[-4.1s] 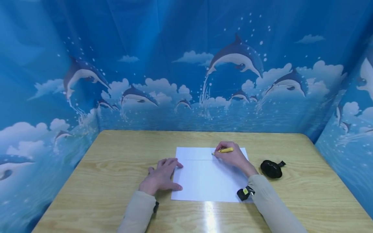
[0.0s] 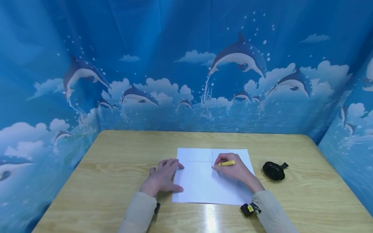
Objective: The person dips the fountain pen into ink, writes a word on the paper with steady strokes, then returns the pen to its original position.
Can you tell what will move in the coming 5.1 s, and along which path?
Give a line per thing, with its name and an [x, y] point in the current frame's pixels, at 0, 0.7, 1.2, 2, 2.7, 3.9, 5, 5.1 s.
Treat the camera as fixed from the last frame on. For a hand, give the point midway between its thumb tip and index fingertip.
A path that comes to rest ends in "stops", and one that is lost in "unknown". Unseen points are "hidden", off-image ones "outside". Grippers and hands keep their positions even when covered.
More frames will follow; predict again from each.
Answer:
yellow fountain pen: [225, 164] [224, 168] [222, 171] [217, 176] [211, 181] [227, 160] [238, 172] [239, 174]
right hand: [214, 168] [213, 172] [211, 176] [206, 183] [200, 187] [216, 162] [227, 178] [228, 180]

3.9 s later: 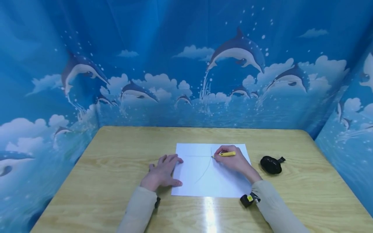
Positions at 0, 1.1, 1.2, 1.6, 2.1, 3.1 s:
yellow fountain pen: [225, 155] [236, 167] [237, 168] [241, 172] [255, 162] [288, 165]
right hand: [215, 157] [225, 173] [226, 174] [229, 178] [240, 163] [289, 167]

